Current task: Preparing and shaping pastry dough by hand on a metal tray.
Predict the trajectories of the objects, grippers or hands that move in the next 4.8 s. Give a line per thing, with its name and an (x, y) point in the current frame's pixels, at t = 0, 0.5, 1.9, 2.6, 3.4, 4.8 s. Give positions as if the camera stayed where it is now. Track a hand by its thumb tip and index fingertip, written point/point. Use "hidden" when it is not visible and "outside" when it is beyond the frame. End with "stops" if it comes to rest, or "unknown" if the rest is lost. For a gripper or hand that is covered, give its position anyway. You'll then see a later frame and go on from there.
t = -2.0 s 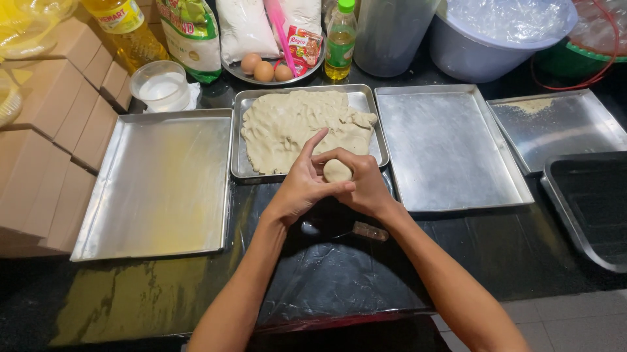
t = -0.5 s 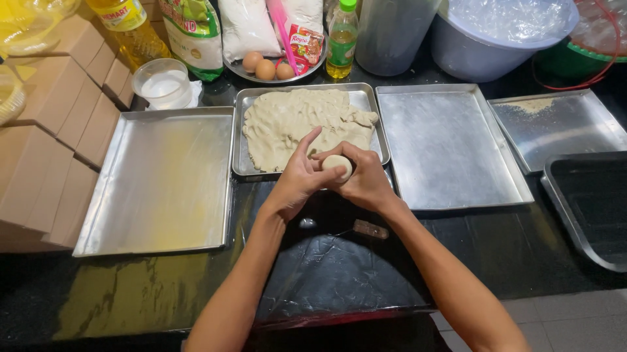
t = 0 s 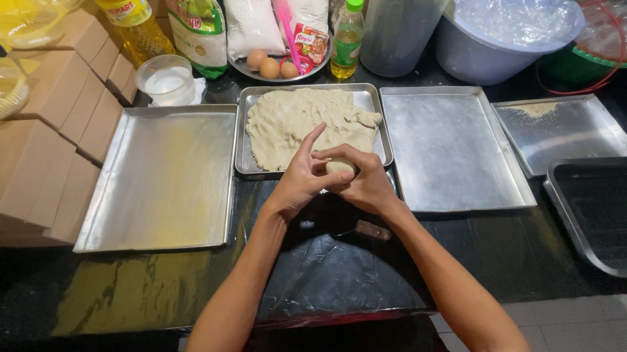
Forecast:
left hand: (346, 177)/(324, 124) (343, 174)/(319, 126) (336, 156)/(319, 125) (349, 180)/(323, 124) (342, 174)/(319, 125) (337, 155)/(327, 128)

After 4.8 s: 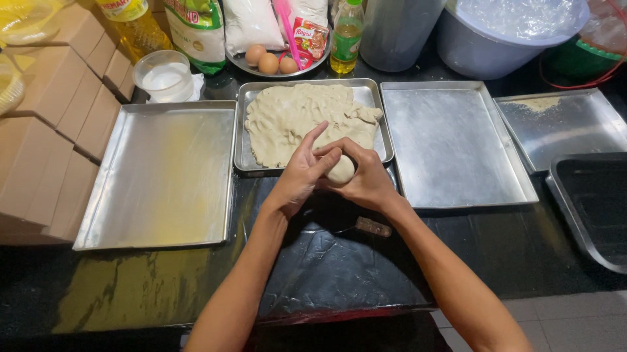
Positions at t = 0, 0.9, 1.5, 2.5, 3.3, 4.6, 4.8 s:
small round piece of dough: (340, 169) (336, 167) (340, 170) (340, 169) (341, 157) (324, 182) (324, 182)
left hand: (337, 151)/(327, 124) (342, 180)/(321, 120) (349, 181)/(323, 122) (346, 180)/(322, 120) (325, 145)/(319, 125) (308, 190)/(305, 176) (317, 198)/(312, 176)
right hand: (318, 183)/(324, 158) (331, 184)/(318, 148) (325, 188)/(323, 170) (326, 187)/(323, 165) (333, 158)/(335, 144) (353, 223)/(356, 199) (362, 222)/(358, 204)

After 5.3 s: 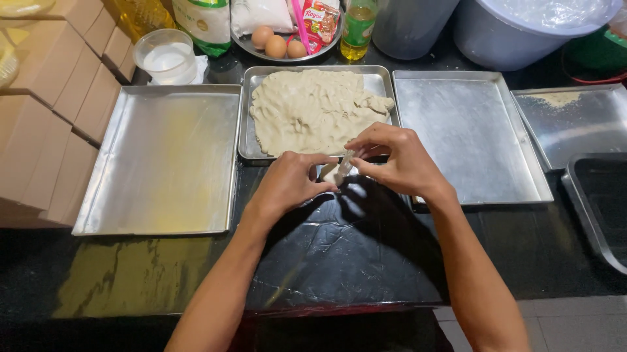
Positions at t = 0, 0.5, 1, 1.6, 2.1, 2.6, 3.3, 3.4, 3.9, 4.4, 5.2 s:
small translucent hole-punch tool: (344, 167) (338, 168) (340, 165) (334, 169) (334, 172) (333, 173) (335, 174) (334, 169) (333, 171) (334, 170) (334, 175)
left hand: (333, 190)/(335, 159) (323, 166)/(332, 153) (334, 161)/(334, 154) (337, 163)/(335, 158) (335, 162)/(333, 162) (333, 164)/(330, 165) (331, 163)/(332, 163) (326, 156)/(329, 157) (312, 167)/(308, 164) (315, 189)/(312, 170) (323, 198)/(328, 165)
right hand: (354, 162)/(349, 147) (347, 164)/(340, 149) (346, 166)/(339, 151) (343, 169)/(338, 157) (341, 169)/(335, 158) (339, 172)/(333, 160) (339, 172)/(334, 160) (339, 172)/(333, 160) (335, 177)/(328, 159) (326, 176)/(337, 162) (336, 178)/(325, 162)

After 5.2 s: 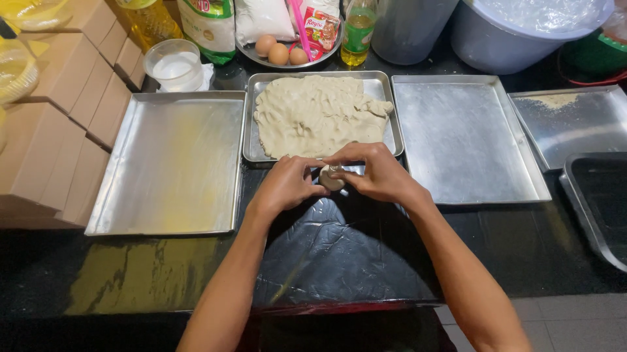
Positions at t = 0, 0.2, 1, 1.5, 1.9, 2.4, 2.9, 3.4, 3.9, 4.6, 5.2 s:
small round piece of dough: (331, 180) (331, 180) (331, 180) (332, 179) (333, 177) (334, 176) (332, 175) (323, 160) stops
small translucent hole-punch tool: (334, 173) (333, 169) (334, 172) (337, 169) (357, 188) stops
left hand: (325, 196)/(329, 164) (323, 194)/(328, 168) (326, 194)/(325, 170) (324, 192)/(325, 174) (323, 197)/(322, 169) (314, 168)/(308, 164) (319, 154)/(304, 164) (304, 134)/(332, 150) (309, 134)/(336, 144) (318, 139)/(338, 148) (315, 137)/(336, 146)
right hand: (336, 176)/(326, 161) (330, 173)/(337, 161) (343, 178)/(324, 161) (330, 173)/(343, 166) (353, 182)/(359, 171) (341, 194)/(347, 177) (335, 186)/(338, 169) (331, 176)/(331, 163) (326, 180)/(330, 162) (320, 176)/(334, 173) (325, 178)/(332, 166)

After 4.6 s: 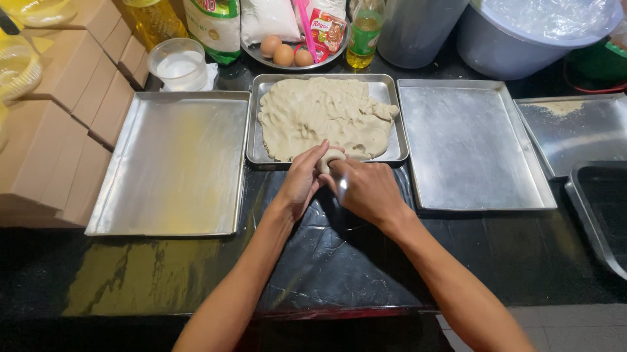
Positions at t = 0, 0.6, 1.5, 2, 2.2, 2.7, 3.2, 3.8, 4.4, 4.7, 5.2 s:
left hand: (323, 143)/(343, 152) (320, 140)/(340, 150) (311, 135)/(340, 141) (322, 141)/(344, 156) (327, 147)/(343, 154) (315, 141)/(335, 148) (313, 140)/(335, 142) (328, 148)/(338, 148) (332, 150)/(337, 147) (326, 146)/(331, 144) (328, 148)/(331, 140)
right hand: (324, 179)/(338, 176) (328, 182)/(336, 170) (331, 181)/(335, 170) (333, 184)/(336, 172) (331, 183)/(333, 170) (341, 158)/(340, 143) (338, 163)/(336, 151) (345, 158)/(343, 141) stops

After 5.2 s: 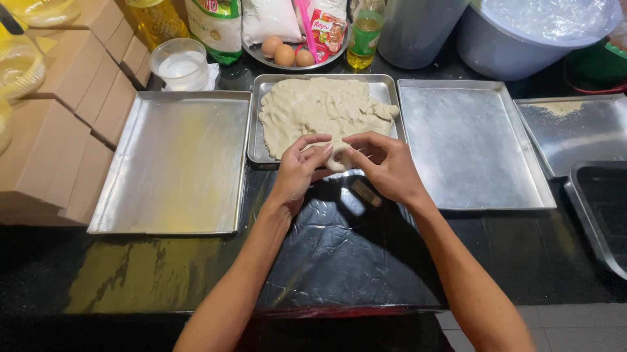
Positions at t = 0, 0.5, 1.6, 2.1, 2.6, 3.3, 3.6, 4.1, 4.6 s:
small round piece of dough: (339, 156) (336, 159) (338, 155) (336, 153) (328, 153) (188, 116) (152, 111) (141, 105) (141, 106)
left hand: (328, 147)/(331, 139) (324, 145)/(326, 136) (325, 146)/(319, 134) (323, 146)/(318, 134) (313, 141)/(304, 128) (155, 139)/(159, 140) (168, 139)/(168, 143) (178, 138)/(176, 138) (183, 141)/(182, 142)
right hand: (347, 155)/(345, 143) (343, 161)/(339, 146) (346, 152)/(341, 142) (342, 154)/(340, 139) (337, 148)/(332, 138) (192, 103)/(187, 101) (153, 100)/(154, 101) (139, 93)/(142, 92) (156, 104)/(147, 93)

